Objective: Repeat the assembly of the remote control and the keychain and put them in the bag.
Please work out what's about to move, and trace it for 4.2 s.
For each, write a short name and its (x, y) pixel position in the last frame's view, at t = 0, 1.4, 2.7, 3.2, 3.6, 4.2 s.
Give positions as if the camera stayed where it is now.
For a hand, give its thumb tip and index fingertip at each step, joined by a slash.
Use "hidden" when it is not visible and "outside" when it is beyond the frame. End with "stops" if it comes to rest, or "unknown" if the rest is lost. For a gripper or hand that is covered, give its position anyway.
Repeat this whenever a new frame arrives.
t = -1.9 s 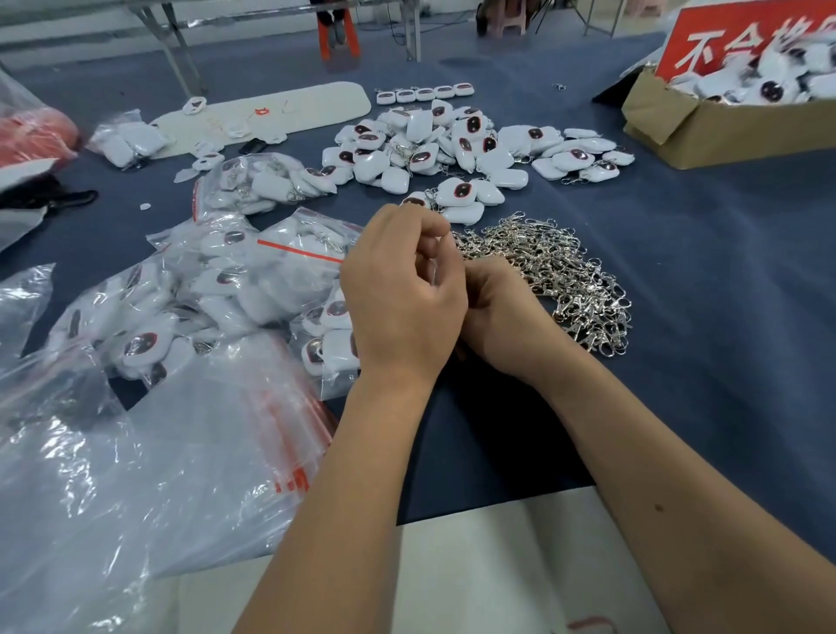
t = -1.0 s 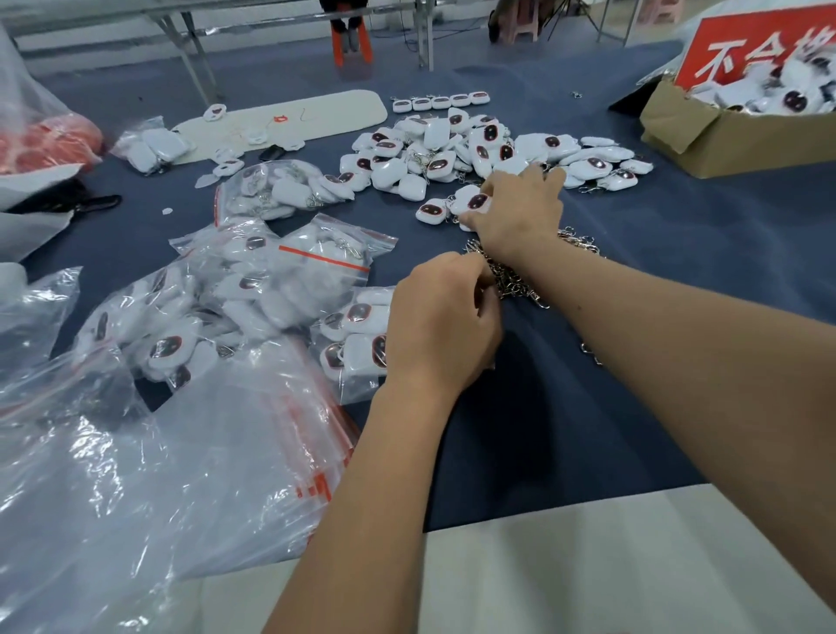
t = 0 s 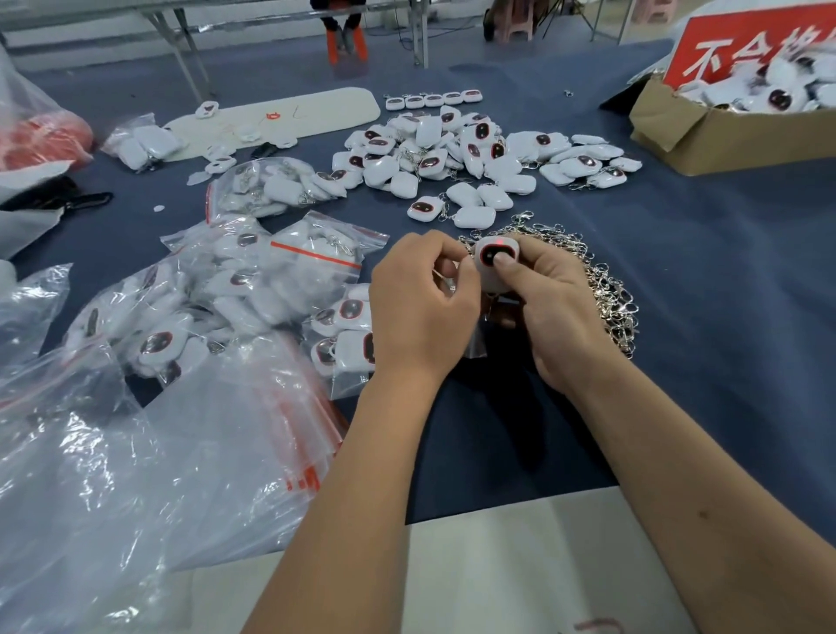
clear zip bag full of remotes: (355, 335) (352, 337) (351, 330) (435, 288) (471, 312) (484, 348)
left hand: (465, 259)/(467, 267) (459, 260)/(451, 277) (442, 237)/(438, 229) (406, 213)/(391, 210) (393, 204)/(402, 226) (473, 296)/(473, 295)
right hand: (492, 257)/(472, 259) (493, 265)/(485, 258) (465, 275)/(458, 261) (497, 233)/(485, 251) (484, 241)/(469, 238) (517, 231)/(502, 254)

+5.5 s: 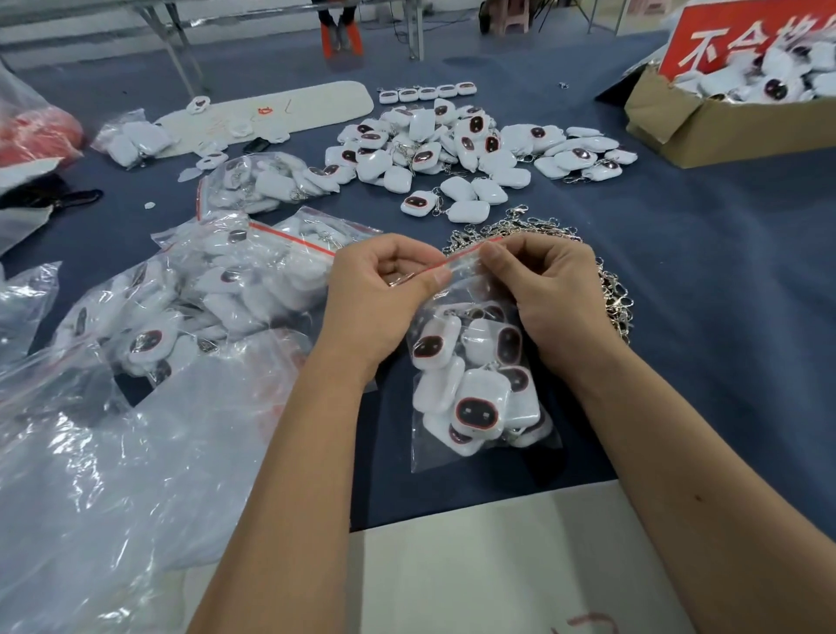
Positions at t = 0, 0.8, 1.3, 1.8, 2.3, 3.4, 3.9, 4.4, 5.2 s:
clear zip bag full of remotes: (479, 366) (476, 384) (475, 387) (475, 386) (476, 379) (475, 357) (479, 350) (451, 330) (211, 214)
left hand: (447, 277)/(438, 263) (451, 283)/(440, 293) (447, 281)/(438, 288) (452, 275)/(444, 284) (439, 276)/(436, 281) (418, 275)/(414, 285) (409, 280)/(406, 285) (389, 231)/(395, 247) (225, 191)/(193, 228)
right hand: (483, 250)/(479, 264) (457, 272)/(456, 281) (455, 270)/(452, 275) (459, 267)/(453, 273) (473, 254)/(468, 261) (502, 241)/(492, 251) (514, 237)/(499, 247) (442, 274)/(456, 297) (337, 286)/(350, 231)

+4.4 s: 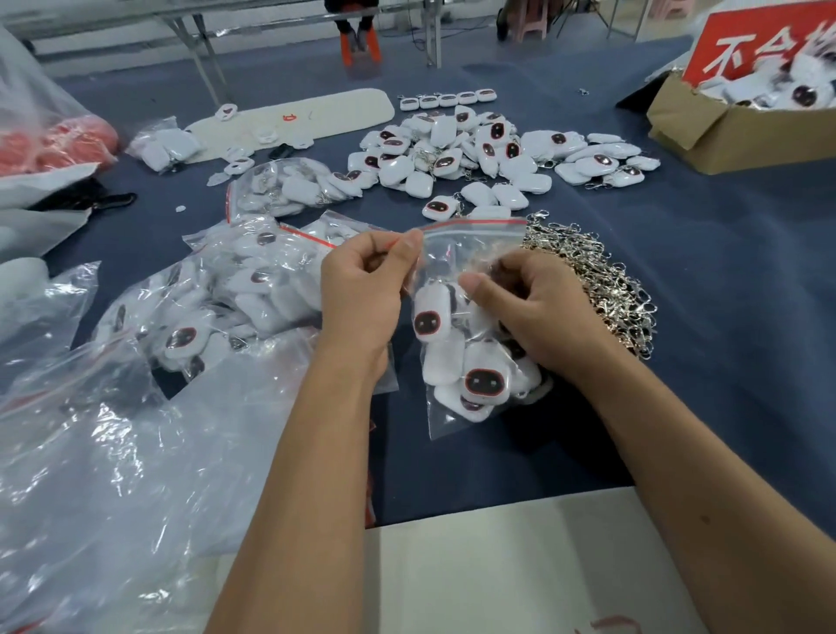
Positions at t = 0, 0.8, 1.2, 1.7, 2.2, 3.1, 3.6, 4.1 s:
clear zip bag full of remotes: (473, 332) (249, 217) (174, 240) (193, 246) stops
clear zip bag with red strip: hidden (359, 335) (376, 313) (389, 308) (440, 283) (455, 269) (422, 263) (451, 303)
left hand: (414, 235)/(419, 251) (260, 196)/(227, 231) (230, 238)/(181, 226) (472, 242)/(469, 287) (451, 272)/(453, 293) (463, 267)/(446, 278) (393, 269)/(389, 250) (385, 212)/(418, 253)
right hand: (464, 278)/(478, 300) (360, 288)/(374, 234) (423, 258)/(422, 282) (475, 268)/(490, 287) (466, 257)/(470, 303) (466, 294)/(487, 269) (480, 209)/(488, 247) (501, 226)/(498, 219)

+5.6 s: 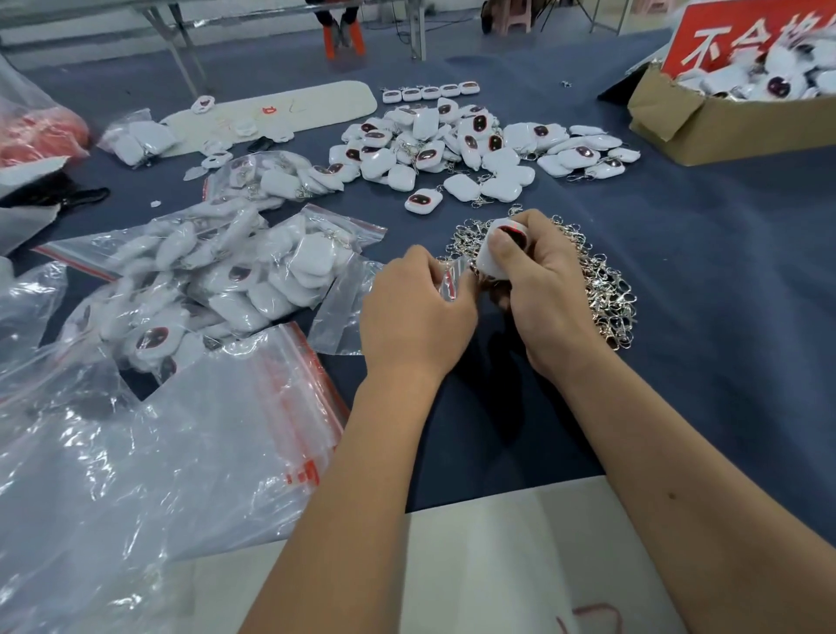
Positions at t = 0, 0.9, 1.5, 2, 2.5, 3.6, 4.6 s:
clear zip bag with red strip: (359, 303) (353, 308) (348, 283) (353, 277) (358, 287) (348, 291) (350, 292)
white remote keychain: (500, 247) (475, 244) hidden hidden hidden hidden hidden
white remote keychain: (423, 200) (423, 200) (423, 200) (423, 200) (426, 214) (494, 259) (494, 252)
left hand: (467, 264)/(441, 283) (423, 270)/(424, 284) (417, 244)/(418, 260) (419, 243)/(422, 261) (443, 264)/(437, 284) (429, 272)/(430, 277) (425, 271)/(430, 276)
right hand: (494, 230)/(494, 248) (463, 256)/(469, 231) (445, 273)/(441, 276) (498, 199)/(473, 187) (441, 227)/(424, 201) (488, 243)/(483, 260) (479, 261)/(482, 232)

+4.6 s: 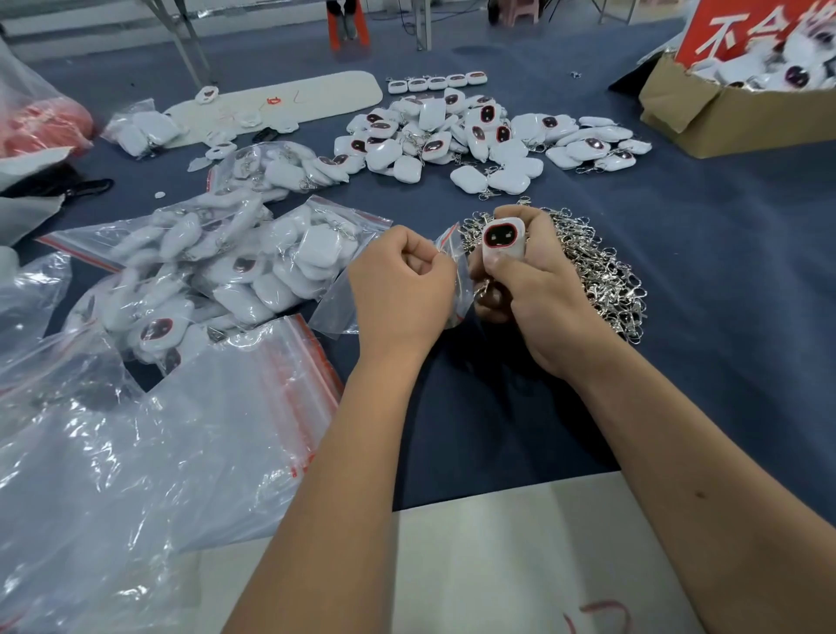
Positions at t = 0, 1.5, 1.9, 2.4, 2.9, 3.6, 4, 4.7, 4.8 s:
clear zip bag with red strip: (355, 285) (356, 269) (370, 275) (371, 275) (362, 278) stops
white remote keychain: (469, 179) (469, 179) (463, 175) (499, 184) (494, 255) (498, 256) (495, 246) (471, 250) (464, 252)
left hand: (432, 264)/(437, 269) (441, 239)/(441, 248) (456, 274)/(458, 280) (455, 275)/(456, 281) (445, 274)/(449, 278) (446, 274)/(450, 277) (439, 275)/(445, 276) (442, 255)/(447, 260) (439, 255)/(445, 258)
right hand: (487, 254)/(490, 225) (517, 204)/(487, 189) (472, 223)/(457, 198) (501, 175)/(489, 166) (499, 241)/(488, 227) (489, 250)/(486, 235) (493, 256)/(495, 220) (460, 272)/(485, 238) (460, 269)/(478, 248)

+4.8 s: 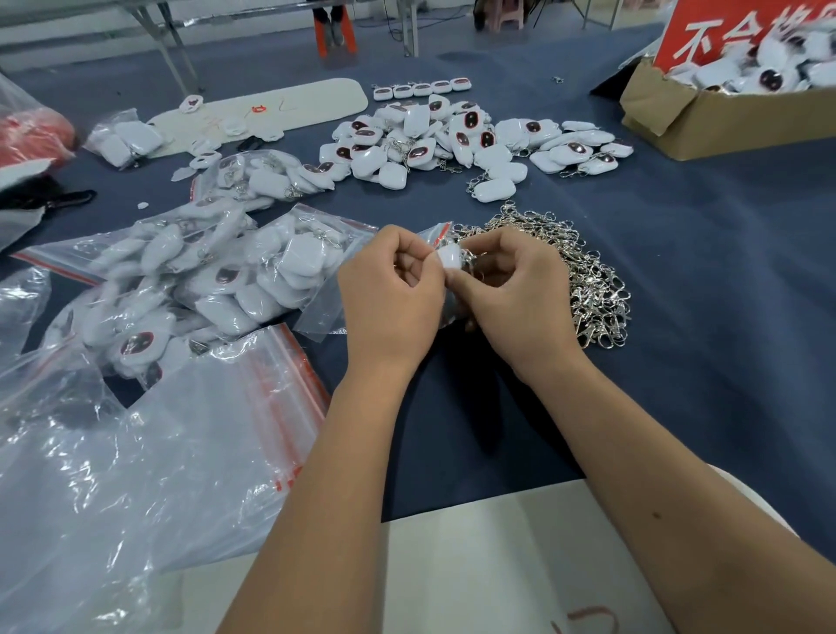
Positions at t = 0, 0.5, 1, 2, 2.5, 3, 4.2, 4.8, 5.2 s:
clear zip bag with red strip: (340, 285) (344, 283) (360, 284) (353, 290) (351, 290) (405, 284) (353, 278) (349, 282) (386, 287)
white remote keychain: (494, 190) (494, 190) (486, 187) (465, 258) (474, 265) (508, 242) (461, 253) hidden hidden
left hand: (424, 261)/(429, 264) (429, 251)/(434, 254) (447, 273)/(450, 281) (435, 237)/(444, 267) (443, 247)/(454, 263) (379, 232)/(395, 234) (422, 263)/(424, 276) (436, 253)/(438, 259) (474, 289)/(475, 291)
right hand: (445, 274)/(462, 253) (472, 251)/(459, 241) (484, 221)/(467, 189) (467, 251)/(457, 248) (457, 262)/(461, 247) (505, 225)/(500, 219) (474, 252)/(476, 243) (441, 282)/(413, 268) (504, 189)/(485, 173)

